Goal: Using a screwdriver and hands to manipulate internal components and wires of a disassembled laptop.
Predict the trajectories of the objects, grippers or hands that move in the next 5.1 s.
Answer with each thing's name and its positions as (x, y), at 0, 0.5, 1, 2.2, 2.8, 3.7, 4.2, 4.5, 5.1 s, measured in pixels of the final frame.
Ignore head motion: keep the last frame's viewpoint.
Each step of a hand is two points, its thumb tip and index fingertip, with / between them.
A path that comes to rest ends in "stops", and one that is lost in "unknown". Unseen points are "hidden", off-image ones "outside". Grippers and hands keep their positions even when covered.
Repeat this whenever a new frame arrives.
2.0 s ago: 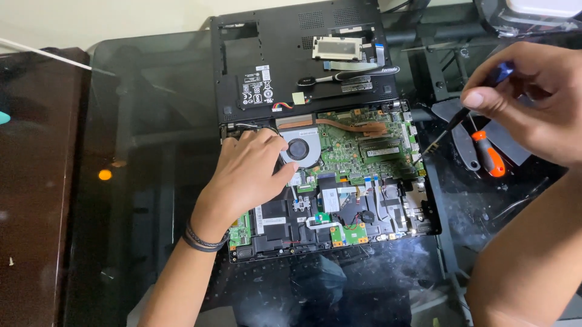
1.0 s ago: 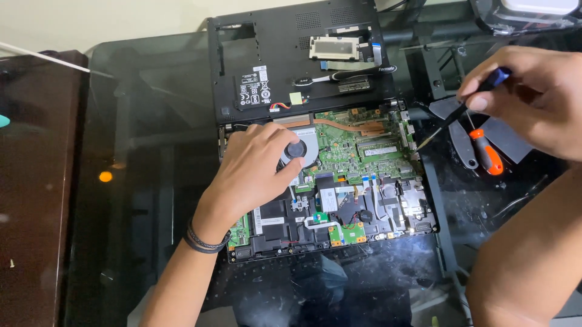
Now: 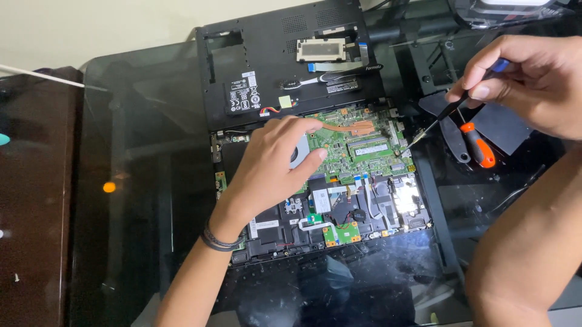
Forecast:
black precision screwdriver with blue cap: (452, 107) (453, 101) (441, 101) (433, 96) (435, 101) (437, 103) (440, 103) (439, 107) (436, 103)
left hand: (322, 152)/(321, 130) (450, 123)/(448, 108) (429, 112)/(435, 118) (430, 107)/(428, 112) (429, 112)/(444, 107) (427, 117)/(436, 115) (430, 120)/(433, 120) (430, 121)/(437, 123) (432, 121)/(435, 129)
right hand: (470, 88)/(467, 86) (464, 82)/(460, 84) (455, 78)/(450, 75) (432, 80)/(443, 69) (438, 80)/(428, 64) (438, 86)/(432, 66) (443, 84)/(449, 74) (442, 93)/(446, 85) (442, 85)/(449, 80)

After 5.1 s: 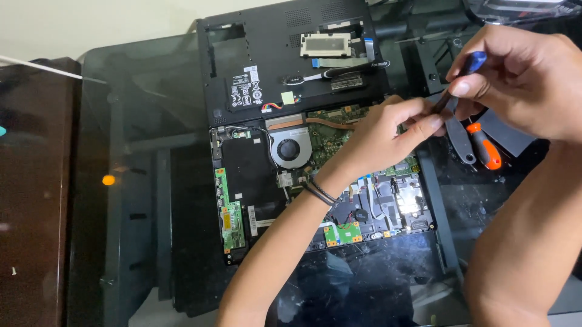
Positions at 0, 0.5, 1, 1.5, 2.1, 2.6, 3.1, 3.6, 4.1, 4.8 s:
black precision screwdriver with blue cap: (443, 103) (462, 90) (470, 36) (388, 86) (396, 85) (414, 90) (408, 91) (431, 88) (419, 88) (417, 91)
left hand: (438, 121)/(441, 129) (435, 112)/(444, 111) (296, 88)/(303, 84) (230, 145)/(215, 126) (228, 140)/(213, 126) (227, 140)/(212, 126) (227, 139)/(211, 127) (228, 139)/(210, 122) (224, 142)/(210, 133) (226, 144)/(215, 138)
right hand: (450, 85)/(457, 79) (487, 62)/(482, 55) (460, 36)/(457, 48) (384, 104)/(378, 98) (398, 97)/(383, 99) (400, 121)/(401, 94) (398, 117)/(400, 96) (417, 113)/(412, 102) (404, 113)/(401, 99) (402, 115)/(397, 99)

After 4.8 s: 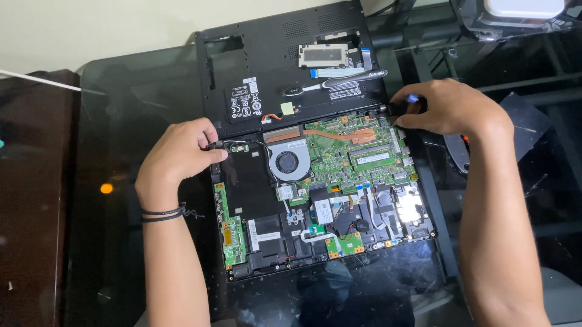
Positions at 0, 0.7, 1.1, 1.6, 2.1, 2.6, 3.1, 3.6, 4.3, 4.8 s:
black precision screwdriver with blue cap: (414, 99) (413, 100) (419, 87) (438, 69) (421, 73) (418, 73) (417, 70) (407, 61) (397, 62) (403, 64)
right hand: (399, 123)/(394, 106) (398, 122)/(397, 107) (402, 108)/(411, 115) (433, 51)/(451, 56) (416, 59)/(430, 66) (425, 69)/(423, 61) (426, 58)/(423, 55) (428, 60)/(424, 28) (433, 54)/(397, 18) (431, 46)/(413, 17)

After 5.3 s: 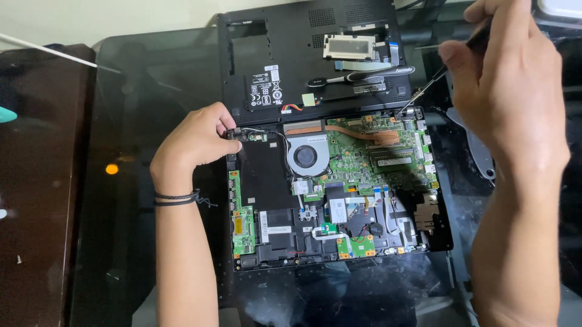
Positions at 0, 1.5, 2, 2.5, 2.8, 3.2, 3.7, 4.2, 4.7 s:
left hand: (236, 145)/(231, 133) (237, 147)/(232, 133) (236, 147)/(230, 134) (235, 147)/(229, 137) (234, 148)/(230, 137) (236, 148)/(229, 136) (235, 147)/(229, 138) (234, 147)/(228, 139) (222, 137)/(232, 134)
right hand: (455, 48)/(481, 16) (451, 48)/(484, 33) (473, 78)/(472, 41) (451, 56)/(493, 36) (447, 66)/(485, 36) (440, 61)/(485, 33) (458, 63)/(481, 43) (483, 63)/(473, 38) (475, 62)/(476, 50)

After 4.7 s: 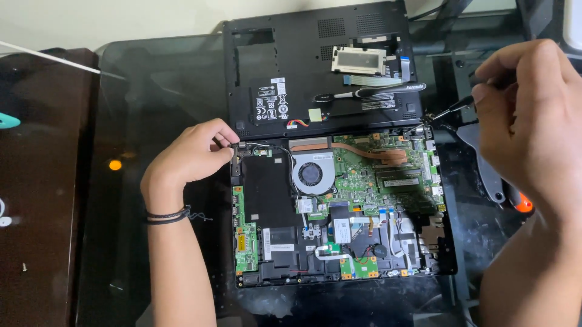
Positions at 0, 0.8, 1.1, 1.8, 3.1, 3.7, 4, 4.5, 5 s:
black precision screwdriver with blue cap: (466, 102) (467, 103) (471, 102) (475, 100) (469, 109) (464, 120) (466, 122) stops
left hand: (227, 149)/(237, 146) (219, 143)/(236, 146) (220, 142)/(236, 145) (220, 145)/(235, 147) (319, 162)/(323, 144) (331, 168)/(330, 166) (332, 167)/(329, 172) (329, 167)/(330, 166) (335, 169)/(333, 169)
right hand: (490, 89)/(491, 77) (493, 81)/(500, 73) (494, 86)/(497, 72) (497, 99)/(497, 74) (533, 82)/(550, 73) (517, 99)/(541, 85) (514, 102)/(536, 89) (519, 112)/(546, 98) (522, 112)/(546, 98)

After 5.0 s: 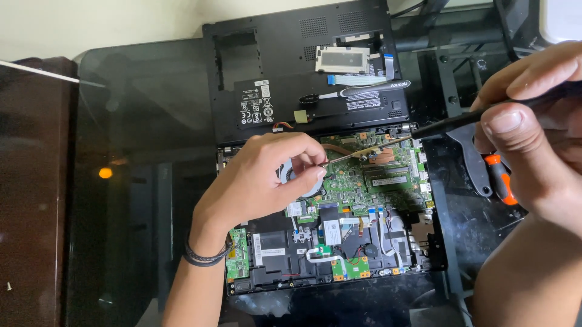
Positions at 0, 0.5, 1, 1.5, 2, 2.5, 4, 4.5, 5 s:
black precision screwdriver with blue cap: (449, 124) (449, 130) (445, 134) (447, 137) (443, 141) (444, 144) (443, 129) (444, 123) (459, 116)
left hand: (320, 172)/(318, 172) (312, 171)/(304, 178) (309, 164)/(304, 174) (308, 165)/(304, 175) (307, 165)/(303, 175) (306, 166)/(305, 175) (302, 155)/(300, 169) (304, 153)/(298, 160) (256, 145)/(256, 134)
right hand: (500, 109)/(524, 93) (493, 116)/(514, 109) (493, 123)/(515, 110) (478, 127)/(498, 124) (487, 132)/(508, 122) (488, 135)/(507, 129) (471, 108)/(490, 103) (499, 105)/(517, 94) (527, 100)/(535, 94)

